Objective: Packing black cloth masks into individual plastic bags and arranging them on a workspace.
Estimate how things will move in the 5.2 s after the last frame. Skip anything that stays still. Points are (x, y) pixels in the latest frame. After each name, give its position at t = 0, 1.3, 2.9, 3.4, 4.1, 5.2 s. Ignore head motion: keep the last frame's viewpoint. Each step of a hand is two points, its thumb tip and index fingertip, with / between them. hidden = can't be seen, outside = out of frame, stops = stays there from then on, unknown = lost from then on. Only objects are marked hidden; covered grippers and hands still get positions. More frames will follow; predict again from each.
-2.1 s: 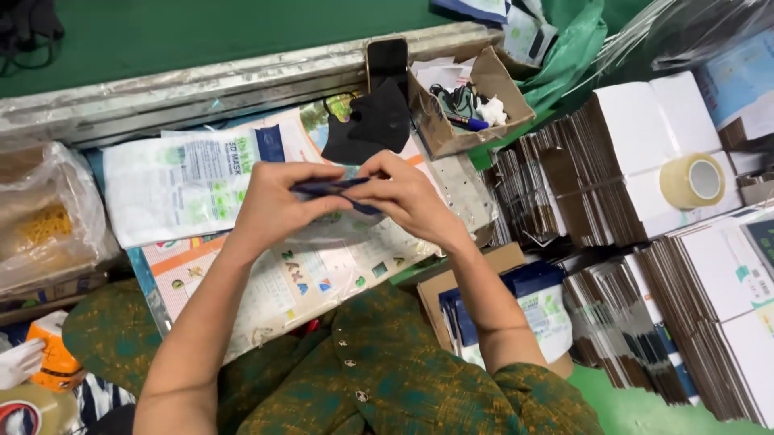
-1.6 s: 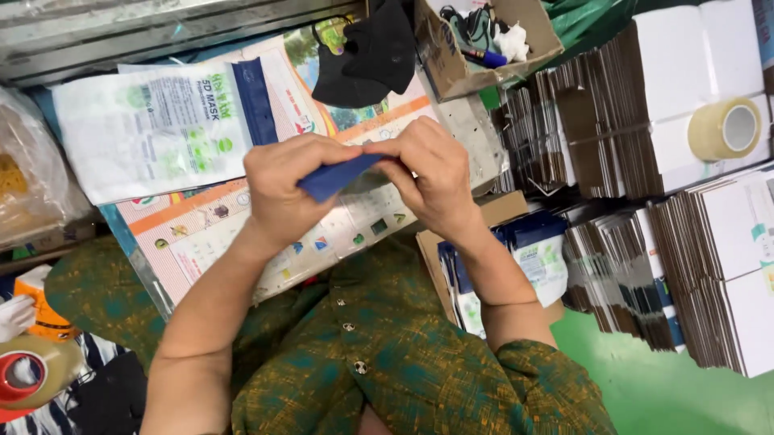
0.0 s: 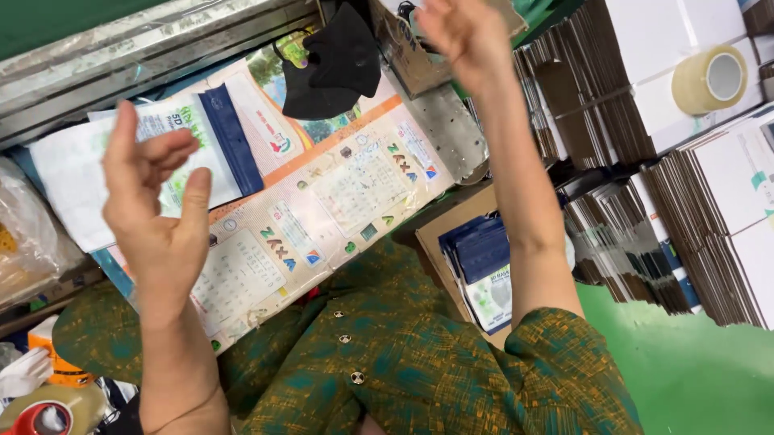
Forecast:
bundle of black masks: hidden hidden hidden hidden (292, 103) (332, 145)
left hand: (200, 167)/(129, 118) (241, 194)/(211, 149) (344, 200)/(330, 170) (474, 189)/(479, 210) unknown
right hand: (444, 8)/(429, 5) (649, 378)/(640, 376) unknown

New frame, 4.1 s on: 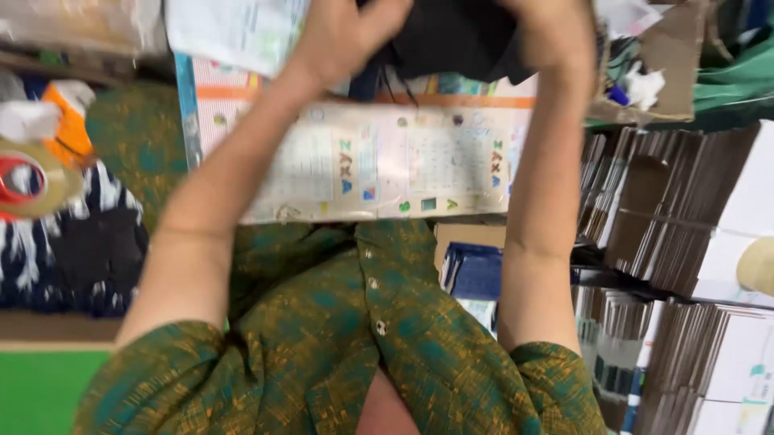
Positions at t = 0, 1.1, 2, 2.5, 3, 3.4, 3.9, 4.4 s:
white and blue plastic mask bag: (256, 30) (256, 30) (256, 30) outside (348, 49) (435, 114) (415, 123) (427, 155)
bundle of black masks: (447, 39) (446, 105) (471, 91) (486, 73) (451, 73) hidden hidden hidden
right hand: outside (437, 132)/(484, 84) (441, 136)/(455, 106) (461, 94)/(498, 59) (448, 83)/(463, 58) (473, 108)/(476, 100) (465, 122)/(454, 107) (494, 136)/(502, 131)

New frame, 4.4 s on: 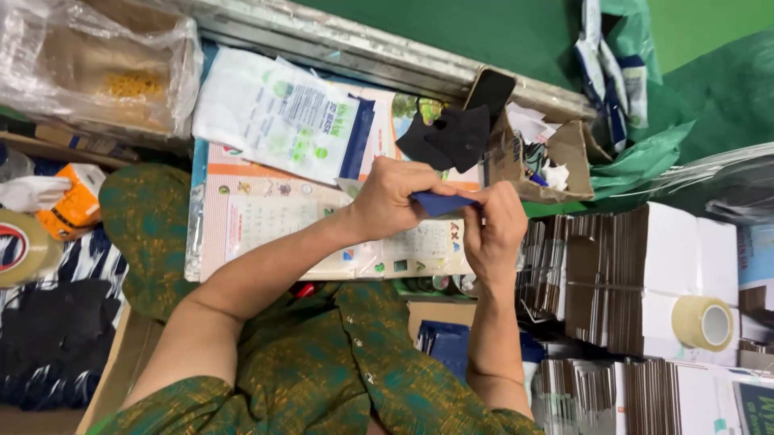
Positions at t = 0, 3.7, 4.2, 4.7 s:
white and blue plastic mask bag: (417, 203) (578, 23) hidden hidden
right hand: (456, 202)/(461, 198) (402, 200)/(416, 204) (400, 197)/(414, 202) (478, 100)/(497, 59)

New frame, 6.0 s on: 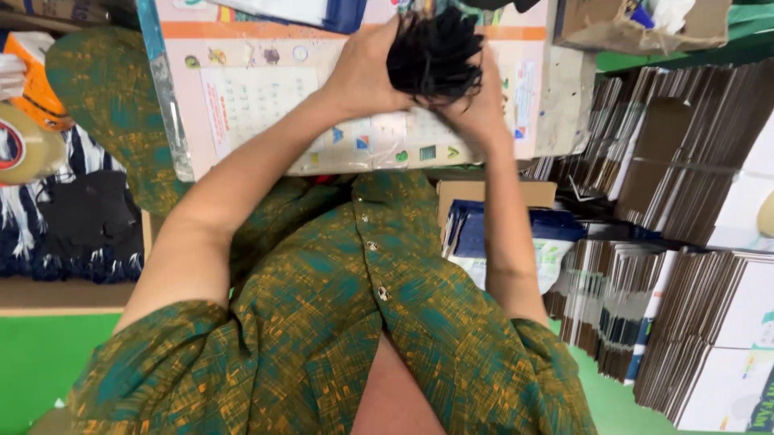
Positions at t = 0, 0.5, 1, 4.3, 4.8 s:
bundle of black masks: (435, 54) (438, 85) (512, 24) hidden hidden
left hand: (427, 102)/(421, 26) (407, 99)/(423, 59) unknown
right hand: (417, 100)/(451, 42) (417, 103)/(435, 81) (477, 49)/(499, 30) (520, 113)/(520, 100) outside

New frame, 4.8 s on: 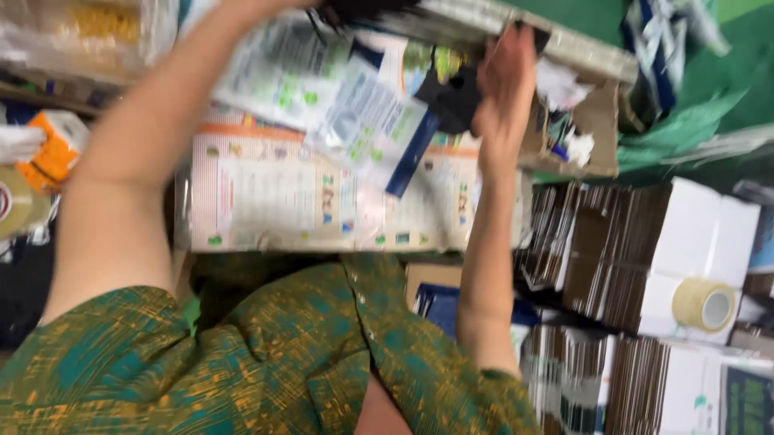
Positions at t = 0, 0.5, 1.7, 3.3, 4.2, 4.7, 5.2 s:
white and blue plastic mask bag: (373, 127) (373, 127) hidden hidden hidden (445, 117) (444, 132)
bundle of black masks: hidden (562, 136) (463, 68) (508, 181) (458, 128) (474, 106) hidden
right hand: (476, 98)/(511, 39) (581, 69)/(552, 49) (375, 146)/(374, 57) (490, 172)/(518, 169) (455, 119)/(478, 109) (460, 140)/(470, 138) (487, 140)/(489, 128)

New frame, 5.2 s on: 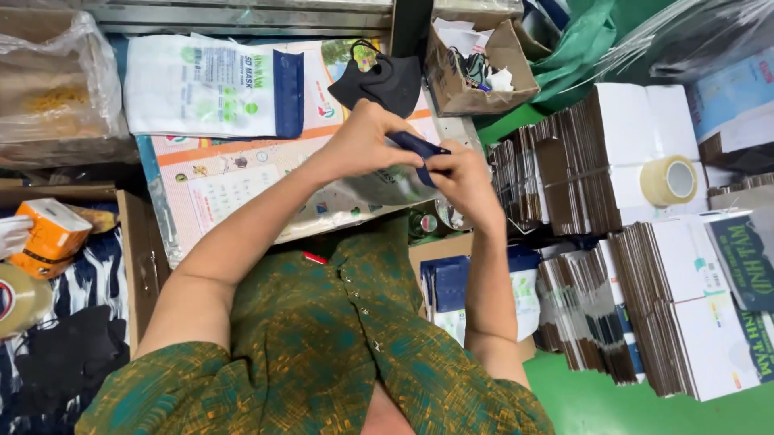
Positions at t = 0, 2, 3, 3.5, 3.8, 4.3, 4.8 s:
white and blue plastic mask bag: (387, 179) outside outside outside outside hidden hidden
bundle of black masks: hidden hidden hidden hidden hidden (366, 61) (384, 80)
right hand: (430, 171)/(427, 161) outside (369, 103)/(357, 107) (361, 110)/(354, 107) (385, 82)/(382, 77) (393, 58)/(386, 29) (408, 85)/(417, 71)

